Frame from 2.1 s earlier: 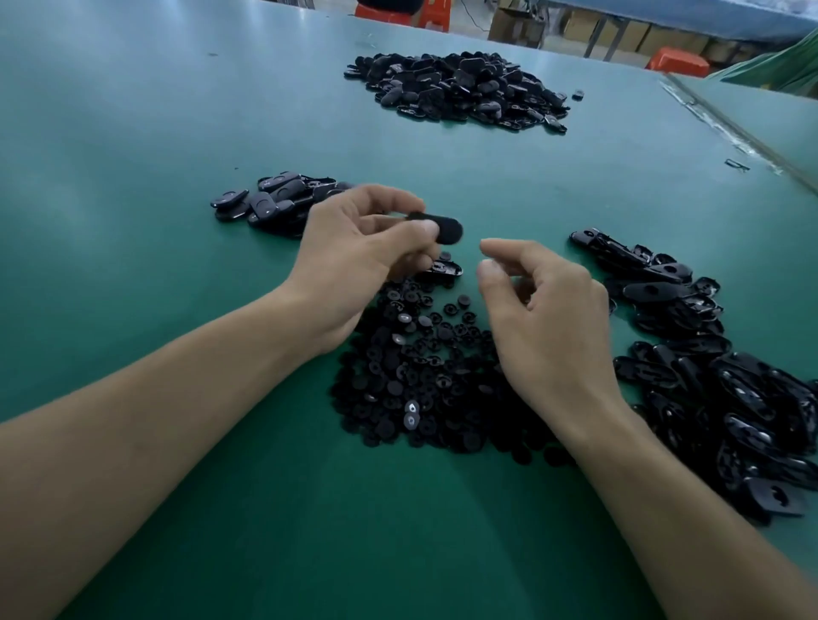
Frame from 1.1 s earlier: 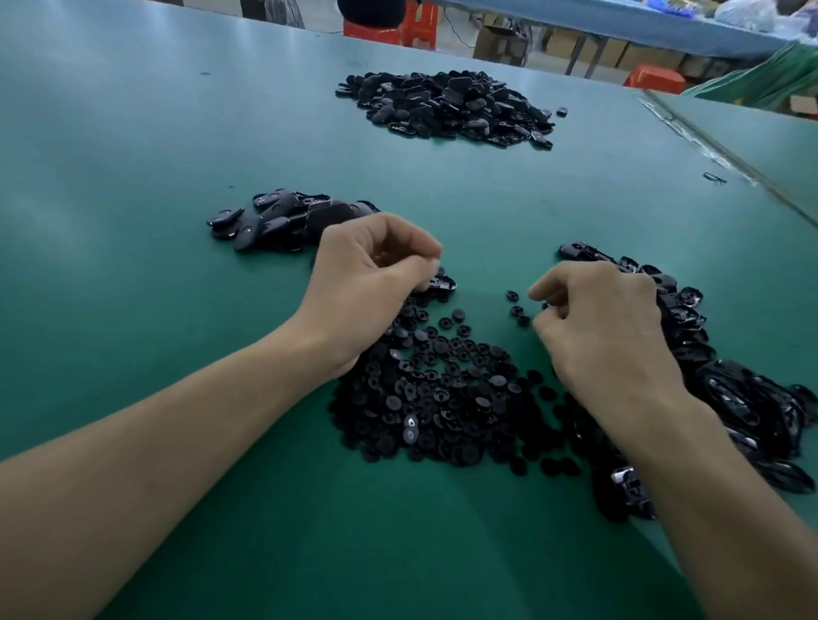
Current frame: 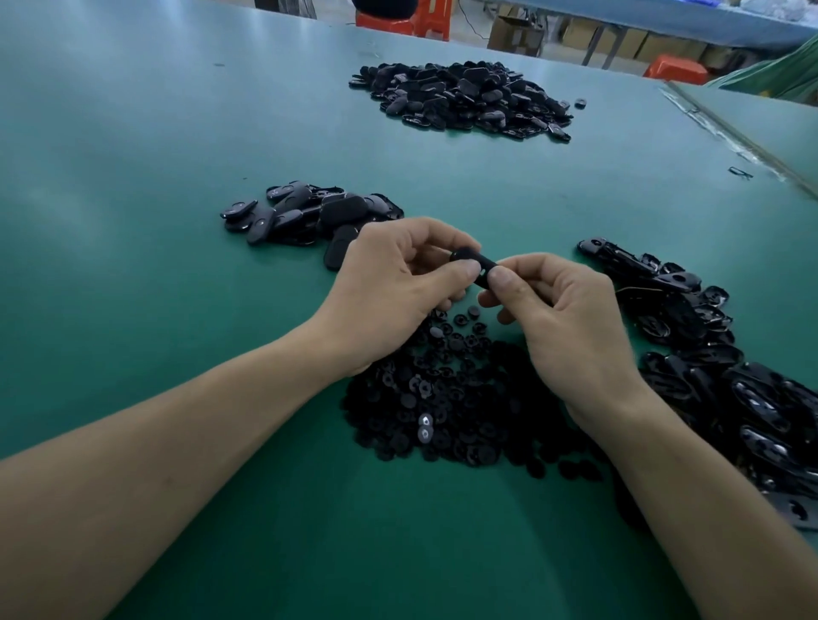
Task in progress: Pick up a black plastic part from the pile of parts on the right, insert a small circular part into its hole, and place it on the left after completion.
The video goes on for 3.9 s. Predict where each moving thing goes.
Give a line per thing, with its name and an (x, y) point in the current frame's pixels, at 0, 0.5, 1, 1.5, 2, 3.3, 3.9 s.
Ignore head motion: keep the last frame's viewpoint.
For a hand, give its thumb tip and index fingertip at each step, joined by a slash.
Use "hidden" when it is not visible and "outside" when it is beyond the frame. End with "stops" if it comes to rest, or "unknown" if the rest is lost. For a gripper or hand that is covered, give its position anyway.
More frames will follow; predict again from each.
black oval plastic part: (474, 265) (463, 263) (445, 246) (449, 240) (468, 261) (467, 270) (459, 267)
small black round insert: hidden hidden hidden (464, 298) (476, 277) (479, 275) hidden
left hand: (476, 267)/(478, 250) (468, 272)/(474, 245) (441, 240)/(462, 211) (458, 264)/(445, 218) (466, 284)/(478, 257) (470, 281)/(479, 261) (467, 280)/(474, 263)
right hand: (489, 268)/(484, 277) (475, 284)/(476, 283) (467, 304)/(458, 302) (464, 292)/(478, 313) (474, 281)/(468, 267) (484, 273)/(472, 264) (482, 279)/(466, 262)

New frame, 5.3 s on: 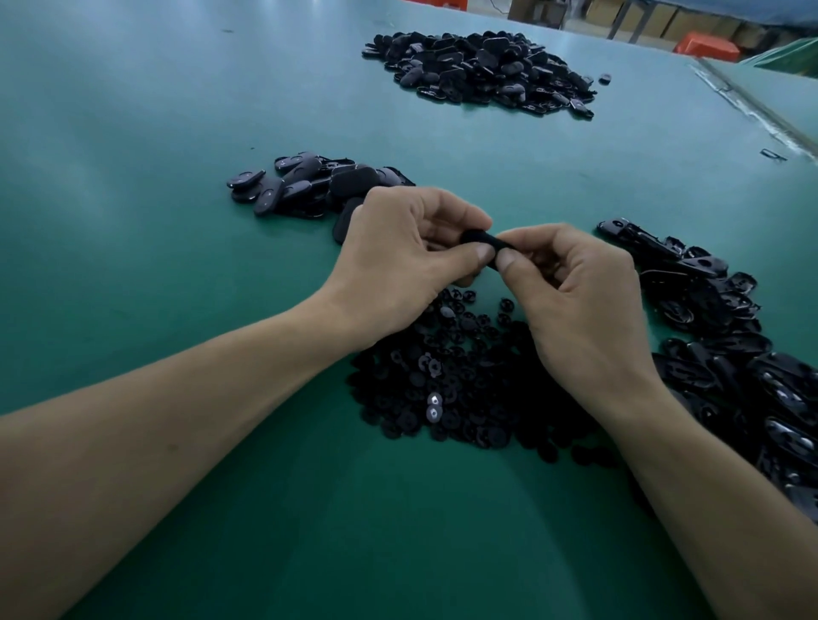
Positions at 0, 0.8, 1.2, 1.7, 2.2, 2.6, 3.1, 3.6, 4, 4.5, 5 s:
black oval plastic part: (487, 244) (370, 174) hidden hidden hidden hidden hidden hidden hidden hidden hidden
black oval plastic part: hidden (459, 257) (454, 259) (489, 247) (394, 173) (368, 178) (333, 185) stops
black oval plastic part: hidden hidden hidden hidden hidden hidden (617, 397) (617, 397) (617, 397) (615, 334) (505, 261)
left hand: (486, 257)/(488, 230) (392, 190)/(363, 153) (426, 214)/(431, 137) (460, 232)/(467, 205) (403, 188)/(389, 159) (426, 205)/(413, 147) (465, 225)/(472, 218) (465, 227)/(475, 221) (469, 227)/(477, 223) (468, 228)/(478, 223) (504, 224)/(507, 236)
right hand: (498, 249)/(493, 245) (503, 278)/(530, 213) (463, 281)/(455, 236) (494, 255)/(482, 236) (503, 255)/(491, 228) (566, 194)/(529, 201) (748, 170)/(693, 212) (739, 170)/(738, 211) (579, 344)/(621, 354) (561, 361)/(582, 335) (516, 260)/(508, 249)

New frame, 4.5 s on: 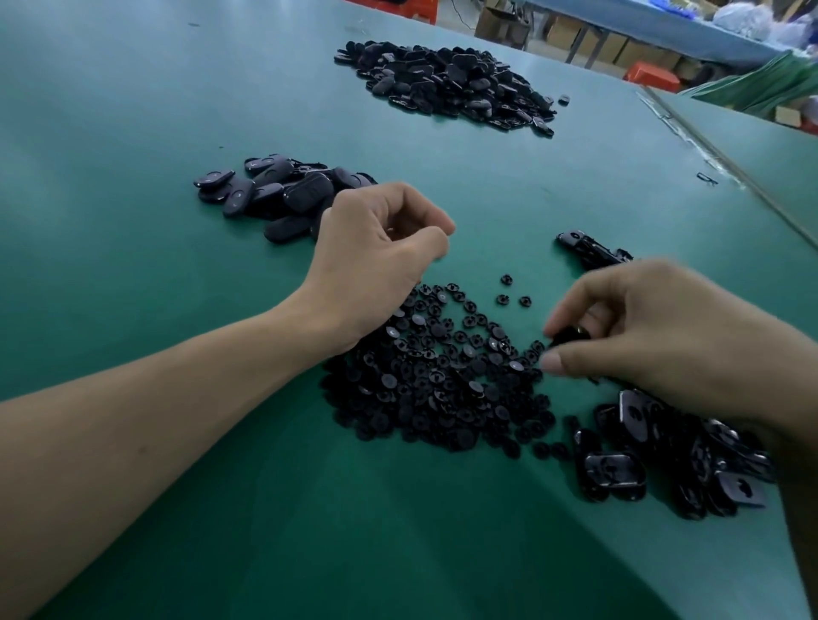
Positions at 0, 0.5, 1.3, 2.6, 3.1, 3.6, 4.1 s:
black oval plastic part: (571, 340) (473, 271) (483, 245) (452, 246) (456, 246) (470, 244) (471, 249)
small black round insert: hidden hidden hidden (461, 289) (475, 259) (508, 250) (494, 248)
left hand: (439, 239)/(449, 235) (473, 237)/(475, 248) (480, 249)/(492, 229) (467, 245)/(459, 221) (468, 242)/(462, 219) (465, 255)/(467, 230) (463, 264)/(473, 234)
right hand: (524, 365)/(543, 341) (484, 271)/(476, 261) (501, 263)/(506, 234) (465, 290)/(468, 291) (478, 256)/(473, 259) (490, 251)/(507, 238) (491, 248)/(491, 243)

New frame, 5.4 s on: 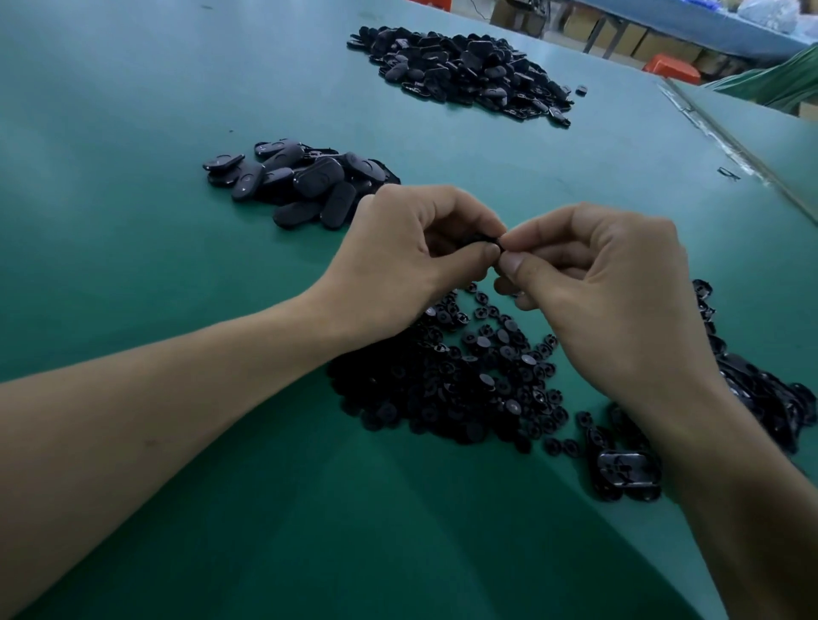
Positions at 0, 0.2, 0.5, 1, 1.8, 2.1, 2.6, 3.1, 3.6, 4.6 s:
black oval plastic part: (483, 243) (493, 245) (497, 246) (502, 253) (404, 167) (368, 177) (311, 192) stops
black oval plastic part: hidden hidden hidden hidden hidden (610, 288) (633, 248) (505, 243) (474, 211) (469, 227)
left hand: (493, 253)/(499, 238) (489, 252)/(497, 230) (493, 252)/(498, 226) (495, 270)/(504, 241) (410, 189)/(401, 154) (420, 207)/(354, 137) (469, 222)/(470, 191) (497, 246)/(498, 240) (468, 216)/(458, 211) (477, 233)/(473, 218)
right hand: (498, 251)/(500, 241) (492, 255)/(494, 233) (502, 256)/(506, 240) (508, 257)/(511, 256) (568, 290)/(570, 263) (612, 304)/(576, 279) (610, 228)/(580, 215) (500, 252)/(505, 243) (466, 320)/(476, 308) (485, 317)/(500, 307)

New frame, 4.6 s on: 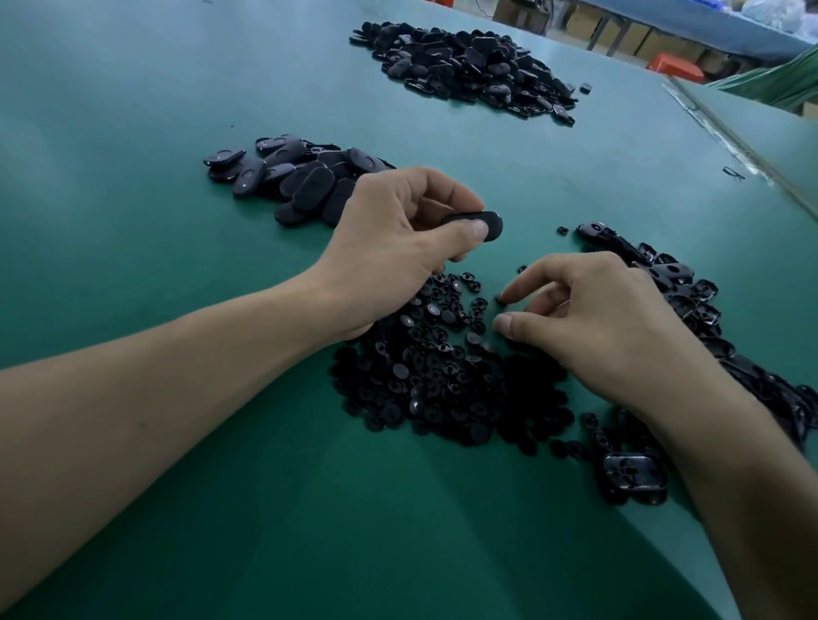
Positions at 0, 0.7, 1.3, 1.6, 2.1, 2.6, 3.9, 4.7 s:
black oval plastic part: (473, 225) (477, 228) (496, 229) (500, 241) (494, 232) (486, 227) (492, 228) (495, 228)
small black round insert: hidden hidden (530, 247) (518, 246) (517, 248) (503, 274) (512, 245) (508, 244)
left hand: (481, 231)/(476, 216) (486, 232)/(471, 217) (478, 244)/(489, 214) (494, 250)/(497, 230) (484, 256)/(489, 219) (492, 233)/(490, 219) (486, 247)/(490, 218) (500, 249)/(516, 218)
right hand: (488, 316)/(504, 306) (506, 300)/(519, 289) (523, 247)/(522, 224) (514, 249)/(513, 245) (513, 246)/(517, 247) (500, 270)/(502, 270) (506, 243)/(512, 236) (505, 246)/(511, 239)

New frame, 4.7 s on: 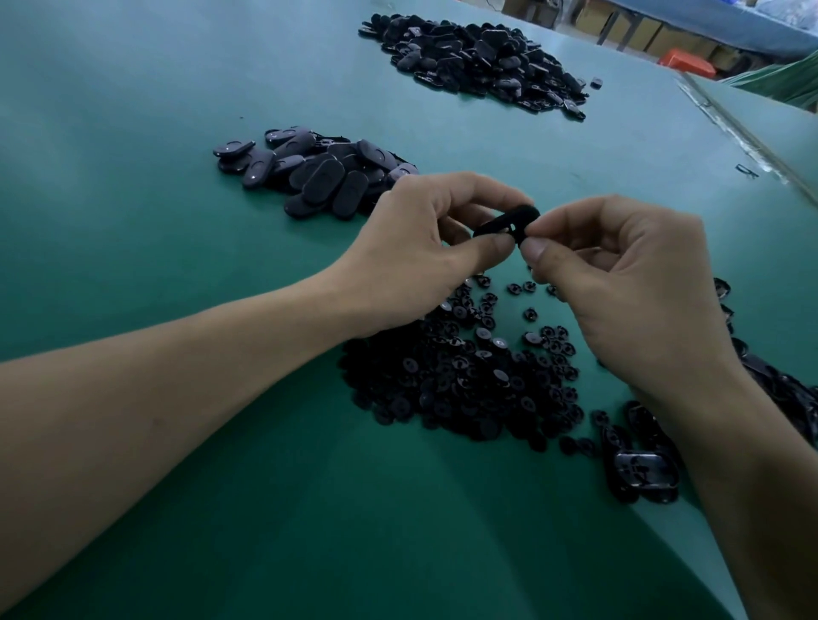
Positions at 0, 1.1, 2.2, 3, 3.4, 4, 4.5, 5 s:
black oval plastic part: (507, 221) (504, 235) (501, 237) (513, 245) (516, 249) (511, 252) (450, 193) (404, 176)
left hand: (512, 243)/(529, 212) (506, 253)/(506, 228) (513, 253)/(507, 233) (508, 262)/(515, 231) (511, 265)/(512, 243) (503, 253)/(502, 242) (448, 195)/(462, 180) (404, 189)/(429, 131)
right hand: (518, 239)/(524, 232) (515, 243)/(520, 236) (520, 244)/(524, 241) (517, 250)/(523, 245) (517, 254)/(521, 249) (521, 255)/(514, 242) (526, 261)/(528, 242) (598, 290)/(592, 247)

